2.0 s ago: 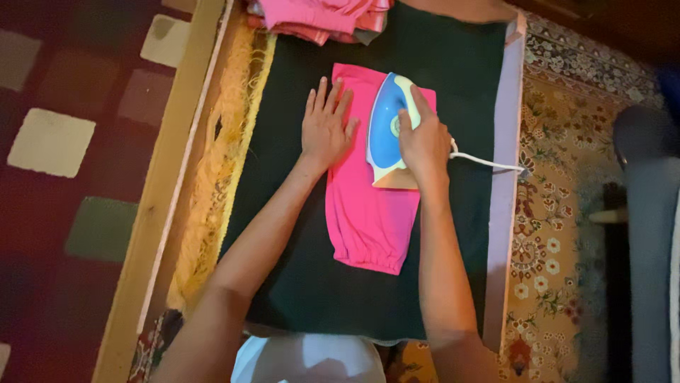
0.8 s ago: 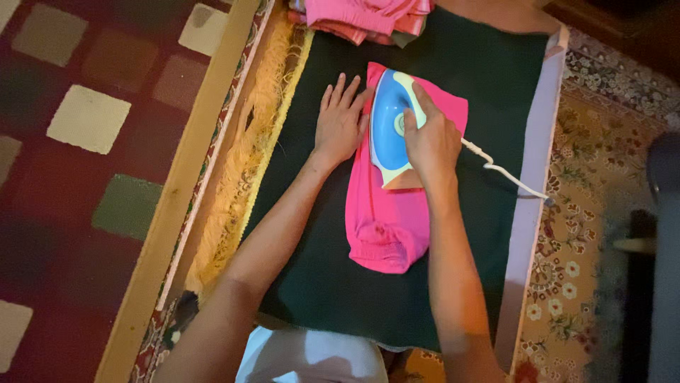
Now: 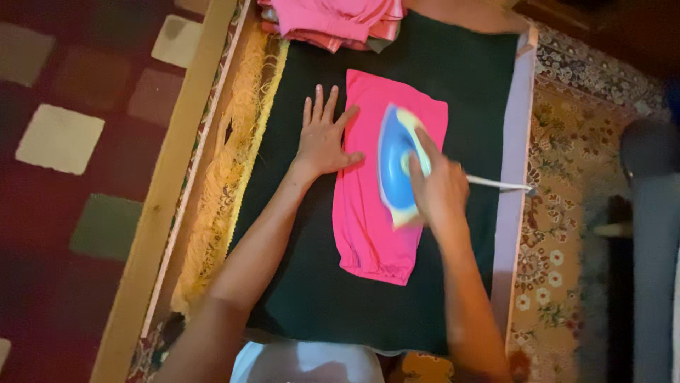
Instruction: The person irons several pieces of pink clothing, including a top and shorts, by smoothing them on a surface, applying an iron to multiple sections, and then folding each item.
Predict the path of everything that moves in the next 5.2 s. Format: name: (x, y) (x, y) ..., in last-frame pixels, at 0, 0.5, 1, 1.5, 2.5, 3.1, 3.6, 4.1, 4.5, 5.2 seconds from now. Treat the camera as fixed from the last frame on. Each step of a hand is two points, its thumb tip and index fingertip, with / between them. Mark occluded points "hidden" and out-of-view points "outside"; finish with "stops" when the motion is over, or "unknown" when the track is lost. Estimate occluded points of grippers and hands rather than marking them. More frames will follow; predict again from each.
blue and white iron: (404, 164) (420, 130) (430, 169) (401, 226) (377, 213) (425, 182) (429, 132) (369, 143) (374, 223) (384, 167)
left hand: (362, 158)/(356, 105) (358, 172)/(356, 114) (356, 200)/(355, 118) (339, 215)/(355, 126) (342, 213)/(339, 118) (339, 216)/(352, 124) (340, 216)/(352, 125) (340, 212)/(335, 118) (336, 213)/(335, 117) (337, 216)/(342, 122)
right hand: (412, 158)/(420, 129) (428, 123)/(438, 95) (443, 162)/(456, 134) (412, 222)/(424, 195) (382, 203)/(386, 177) (438, 169)/(451, 146) (441, 117)/(454, 96) (374, 121)/(385, 94) (380, 213)/(386, 184) (395, 158)/(402, 135)

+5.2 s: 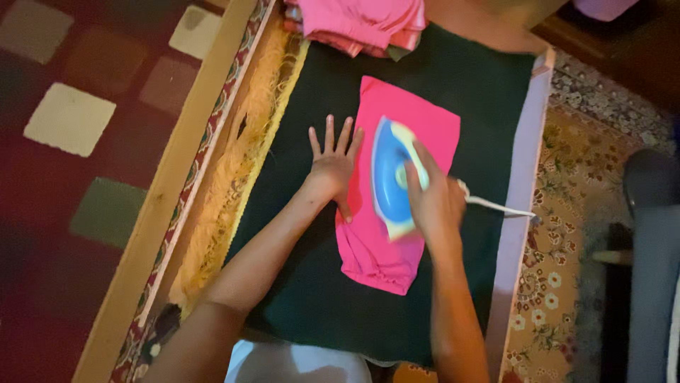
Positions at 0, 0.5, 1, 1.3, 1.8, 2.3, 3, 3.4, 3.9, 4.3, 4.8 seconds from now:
blue and white iron: (397, 177) (420, 217) (432, 214) (453, 158) (405, 201) (383, 226) (410, 247) (438, 157) (443, 163) (423, 187) (410, 165)
left hand: (345, 220)/(358, 128) (347, 221)/(357, 128) (344, 221)/(359, 127) (347, 221)/(359, 128) (346, 222)/(356, 129) (344, 221)/(354, 127) (345, 223)/(356, 127) (344, 224)/(362, 132) (347, 227)/(364, 134) (367, 244)/(377, 157) (354, 243)/(371, 177)
right hand: (409, 168)/(418, 146) (432, 207)/(443, 181) (448, 209)/(460, 186) (471, 145)/(484, 122) (419, 197)/(428, 176) (394, 214)/(401, 189) (421, 242)/(429, 215) (454, 146)/(469, 125) (460, 150)/(473, 131) (428, 197)/(459, 164) (419, 161)/(439, 131)

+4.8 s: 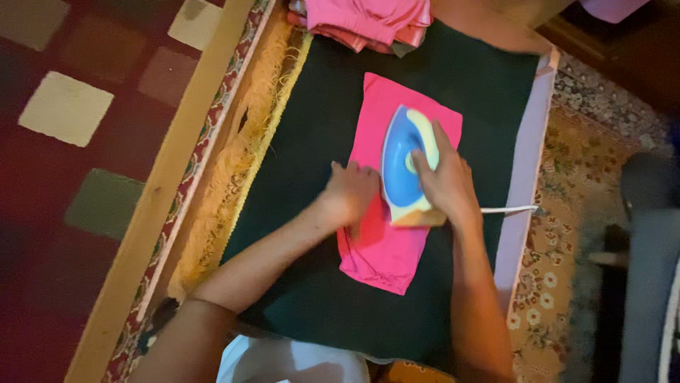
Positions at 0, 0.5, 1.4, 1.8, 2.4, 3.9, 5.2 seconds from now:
blue and white iron: (409, 163) (383, 229) (388, 158) (390, 220) (430, 210) (521, 136) (521, 136)
bright pink shorts: (395, 184) (395, 184) (395, 184) (395, 184) (395, 184) (398, 188) (406, 159)
left hand: (351, 240)/(370, 175) (345, 189)/(357, 141) (344, 192)/(356, 135) (357, 188)/(353, 139) (347, 200)/(350, 134) (364, 154)/(343, 127) (361, 157)/(352, 147)
right hand: (418, 160)/(439, 130) (392, 227)/(405, 185) (395, 147)/(411, 108) (400, 220)/(412, 182) (440, 210)/(459, 175) (466, 175)/(506, 179) (427, 191)/(423, 188)

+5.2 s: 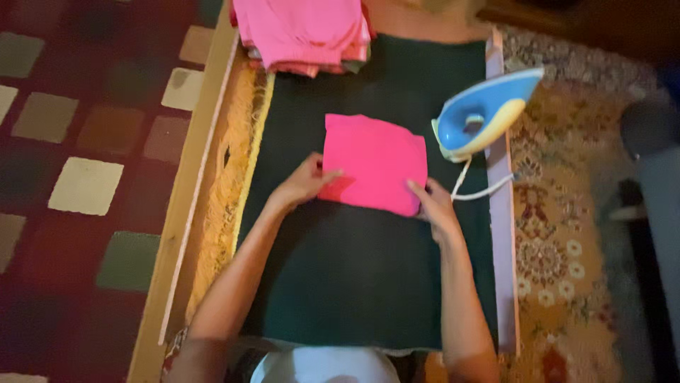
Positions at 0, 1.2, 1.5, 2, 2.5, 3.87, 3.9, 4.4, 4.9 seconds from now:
blue and white iron: (480, 115) (359, 152) (390, 190) (376, 192) (362, 195) (408, 155) (406, 149) (427, 225) (428, 161)
left hand: (340, 175)/(333, 168) (370, 247)/(347, 193) (361, 257)/(340, 207) (362, 250)/(331, 206) (358, 249)/(335, 207) (383, 257)/(385, 209) (383, 257)/(385, 209) (380, 198)/(374, 157) (376, 205)/(365, 157)
right hand: (410, 191)/(410, 190) (335, 143)/(343, 117) (373, 186)/(379, 156) (357, 193)/(359, 164) (342, 197)/(343, 168) (398, 135)/(412, 121) (393, 127)/(406, 113) (422, 200)/(438, 188) (425, 133)/(442, 134)

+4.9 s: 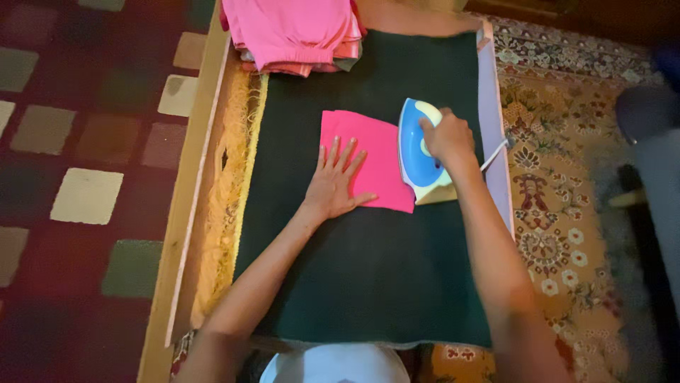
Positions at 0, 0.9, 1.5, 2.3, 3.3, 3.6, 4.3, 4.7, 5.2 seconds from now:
blue and white iron: (425, 149) (511, 213) (384, 175) (363, 175) (406, 174) (419, 198) (379, 190) (378, 199) (374, 165)
bright pink shorts: (370, 162) (422, 141) (385, 168) stops
left hand: (375, 197)/(362, 149) (384, 113)/(391, 127) (363, 210)/(349, 160) (345, 191)/(337, 153) (372, 217)/(363, 145) (369, 219)/(358, 141) (353, 218)/(340, 140) (352, 215)/(336, 135) (360, 210)/(348, 138)
right hand: (421, 121)/(438, 121) (530, 195)/(550, 183) (376, 147)/(380, 123) (355, 147)/(361, 126) (402, 149)/(408, 127) (417, 175)/(423, 149) (374, 166)/(380, 146) (372, 176)/(376, 150) (371, 140)/(374, 117)

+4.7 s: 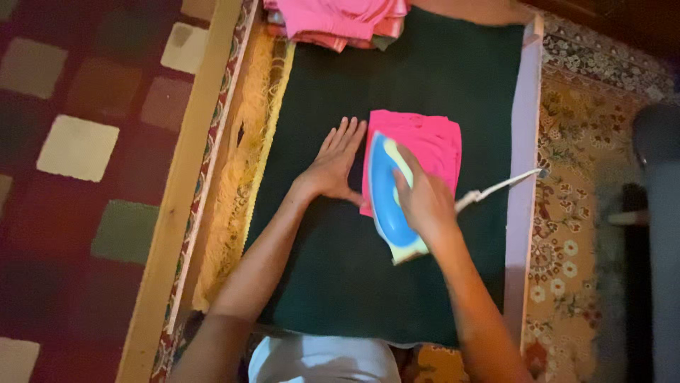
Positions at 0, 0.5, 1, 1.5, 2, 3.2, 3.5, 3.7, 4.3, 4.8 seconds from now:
blue and white iron: (396, 196) (396, 159) (410, 150) (466, 241) (488, 224) (429, 141) (437, 203) (442, 156) (401, 164) (388, 163)
bright pink shorts: (412, 164) (412, 164) (412, 164) (412, 164) (417, 159) (386, 153) stops
left hand: (364, 207)/(358, 121) (372, 202)/(368, 125) (374, 204)/(364, 122) (373, 204)/(365, 122) (393, 139)/(390, 129) (391, 183)/(387, 133) (392, 192)/(387, 137) (392, 192)/(383, 137) (375, 189)/(351, 118) (352, 202)/(338, 121)
right hand: (394, 171)/(401, 144) (398, 133)/(403, 107) (405, 121)/(410, 94) (472, 216)/(483, 192) (504, 216)/(521, 191) (426, 102)/(435, 79) (440, 173)/(449, 152) (449, 131)/(457, 114) (399, 135)/(407, 109) (384, 139)/(396, 114)

